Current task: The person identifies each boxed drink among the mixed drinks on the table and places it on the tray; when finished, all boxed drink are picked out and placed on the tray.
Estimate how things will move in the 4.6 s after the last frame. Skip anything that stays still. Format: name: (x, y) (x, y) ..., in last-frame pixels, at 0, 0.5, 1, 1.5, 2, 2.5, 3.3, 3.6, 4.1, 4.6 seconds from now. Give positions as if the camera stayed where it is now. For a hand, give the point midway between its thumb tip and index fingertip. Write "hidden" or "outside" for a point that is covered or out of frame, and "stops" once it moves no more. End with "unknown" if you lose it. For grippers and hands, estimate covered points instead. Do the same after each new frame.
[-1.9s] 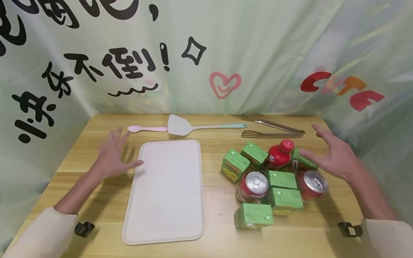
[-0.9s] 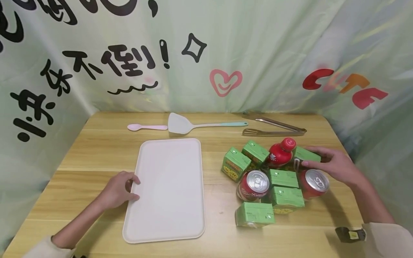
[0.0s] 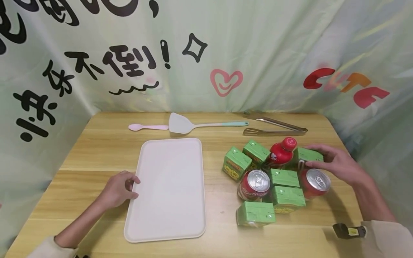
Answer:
green drink carton: (307, 158) (311, 154) (322, 147) (335, 139) (308, 147) (259, 161) (199, 181) (179, 179) (158, 168) (155, 153)
right hand: (311, 157) (319, 150) (332, 141) (347, 132) (322, 144) (265, 159) (195, 178) (175, 176) (156, 163) (154, 149)

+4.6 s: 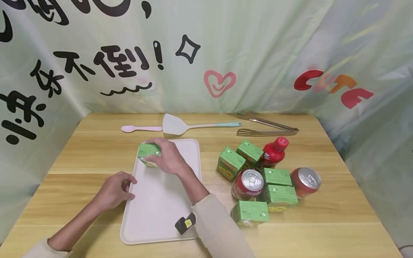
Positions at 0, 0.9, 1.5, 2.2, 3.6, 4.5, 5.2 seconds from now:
green drink carton: (149, 154) (146, 144) stops
right hand: (148, 150) (142, 136) (143, 132) (138, 150) (246, 213) (247, 216) (242, 213)

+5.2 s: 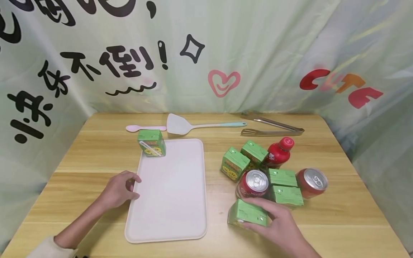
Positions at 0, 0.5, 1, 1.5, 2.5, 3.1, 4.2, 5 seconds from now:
green drink carton: (248, 214) (230, 209) (201, 198) (175, 183) (149, 160) stops
left hand: (141, 190) (142, 190) (142, 190) (141, 195) (139, 202) stops
right hand: (247, 214) (228, 210) (196, 198) (170, 182) (145, 158) (141, 155) (161, 160) (225, 158)

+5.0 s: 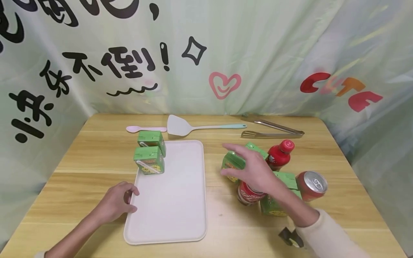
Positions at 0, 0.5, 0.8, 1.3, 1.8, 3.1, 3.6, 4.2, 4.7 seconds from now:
green drink carton: (233, 164) (234, 166) (233, 166) (232, 166) (226, 163) (165, 180) (149, 182) (143, 180) (142, 180)
right hand: (226, 159) (237, 160) (236, 159) (235, 160) (227, 158) (162, 176) (146, 179) (140, 176) (139, 175)

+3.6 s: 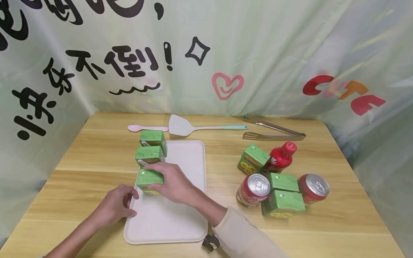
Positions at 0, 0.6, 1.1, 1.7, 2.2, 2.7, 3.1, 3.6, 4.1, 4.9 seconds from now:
green drink carton: (254, 160) (254, 160) (254, 160) (254, 160) (254, 160) (254, 160) (252, 160) (250, 159) (247, 157) (242, 154)
right hand: (147, 179) (141, 175) (141, 175) (160, 173) (204, 172) (241, 153) (251, 151) (251, 150) (250, 150) (247, 149)

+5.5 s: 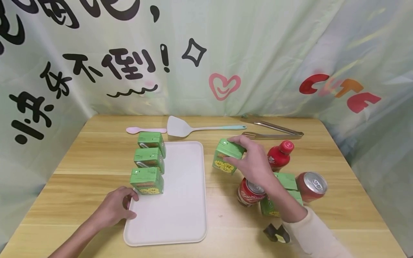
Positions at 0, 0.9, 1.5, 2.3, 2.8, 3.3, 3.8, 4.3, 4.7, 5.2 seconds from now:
green drink carton: (228, 156) (189, 153) (182, 146) stops
green drink carton: (272, 206) (272, 206) (272, 206) (272, 206) (272, 206) (272, 206) (272, 206) (272, 206) (272, 206) (285, 204)
right hand: (229, 150) (188, 149) (182, 141) (179, 137) (180, 137) (183, 144) (218, 164) (254, 185) (276, 196) (289, 203)

